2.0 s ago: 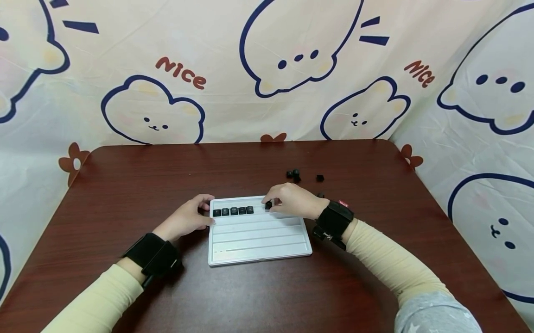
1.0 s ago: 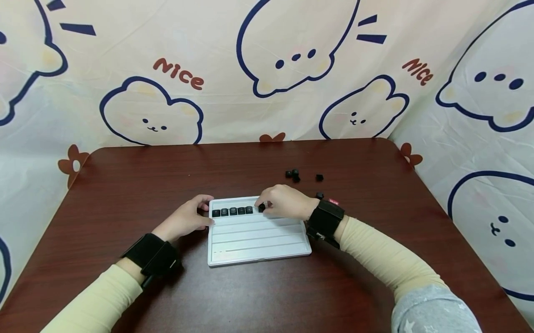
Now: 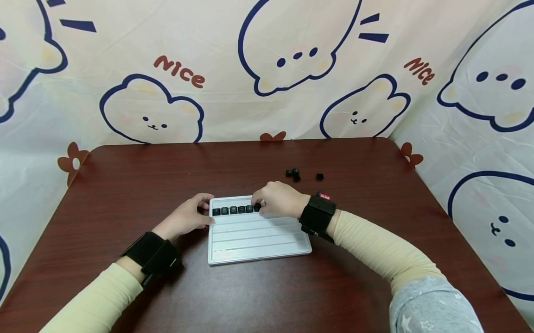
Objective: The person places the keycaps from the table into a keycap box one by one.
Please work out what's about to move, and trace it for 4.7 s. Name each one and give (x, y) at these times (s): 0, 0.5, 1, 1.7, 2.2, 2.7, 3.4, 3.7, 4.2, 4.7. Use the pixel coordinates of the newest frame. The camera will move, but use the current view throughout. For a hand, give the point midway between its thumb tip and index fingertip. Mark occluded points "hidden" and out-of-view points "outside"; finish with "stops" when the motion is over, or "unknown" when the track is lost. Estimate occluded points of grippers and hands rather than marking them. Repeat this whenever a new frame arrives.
right hand: (265, 211) (266, 209) (266, 208) (284, 186) (302, 173) (306, 170) (302, 171) (303, 172) stops

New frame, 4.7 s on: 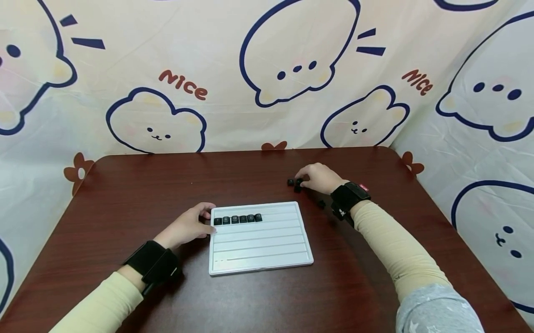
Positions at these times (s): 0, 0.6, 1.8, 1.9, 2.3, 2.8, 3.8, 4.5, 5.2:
black keycap: (299, 181) (301, 182) (297, 191) (296, 192) (290, 197) (279, 203) (268, 215) stops
right hand: (307, 182) (309, 183) (305, 193) (304, 194) (299, 200) (287, 206) (276, 218) stops

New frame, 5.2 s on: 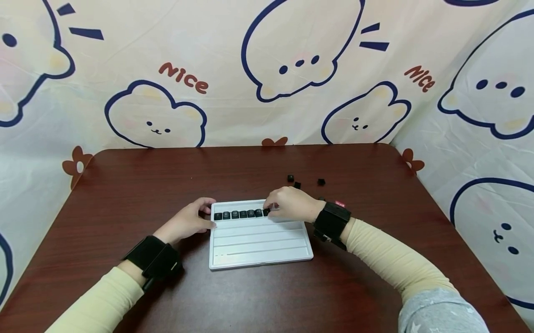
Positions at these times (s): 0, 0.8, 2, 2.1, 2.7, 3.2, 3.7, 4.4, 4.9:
right hand: (276, 214) (276, 214) (283, 200) (285, 199) (292, 187) (298, 179) stops

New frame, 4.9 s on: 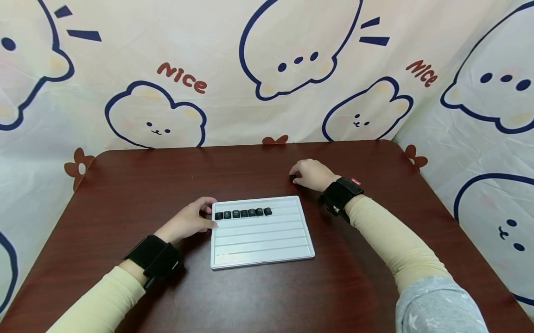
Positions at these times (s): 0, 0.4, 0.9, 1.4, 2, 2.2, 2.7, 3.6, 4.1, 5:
black keycap: (293, 178) (294, 180) (297, 184) (293, 190) (288, 199) (286, 202) (280, 208) (275, 210) stops
right hand: (301, 178) (302, 181) (306, 184) (302, 191) (296, 201) (293, 205) (288, 210) (284, 212) stops

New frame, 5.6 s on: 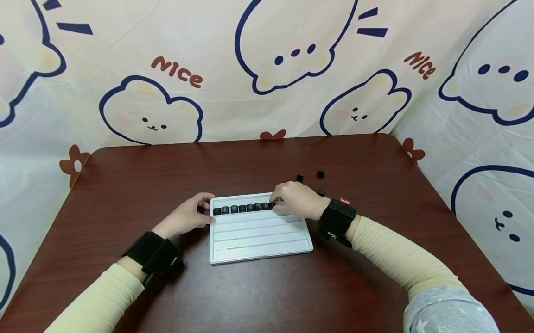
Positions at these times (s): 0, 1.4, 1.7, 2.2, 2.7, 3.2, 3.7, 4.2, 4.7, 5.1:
right hand: (281, 207) (269, 207) (278, 204) (276, 206) (266, 208) (268, 202) (298, 182) (320, 189) (327, 194) (328, 196)

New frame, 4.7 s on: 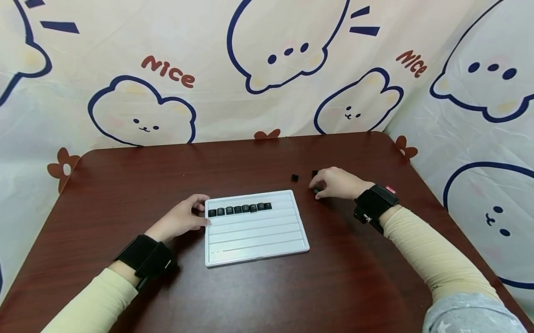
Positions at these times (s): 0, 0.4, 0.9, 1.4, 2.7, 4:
black keycap: (316, 191) (318, 191) (317, 192) (317, 192) (297, 193) (277, 202)
right hand: (322, 193) (323, 195) (324, 195) (324, 195) (304, 196) (283, 207)

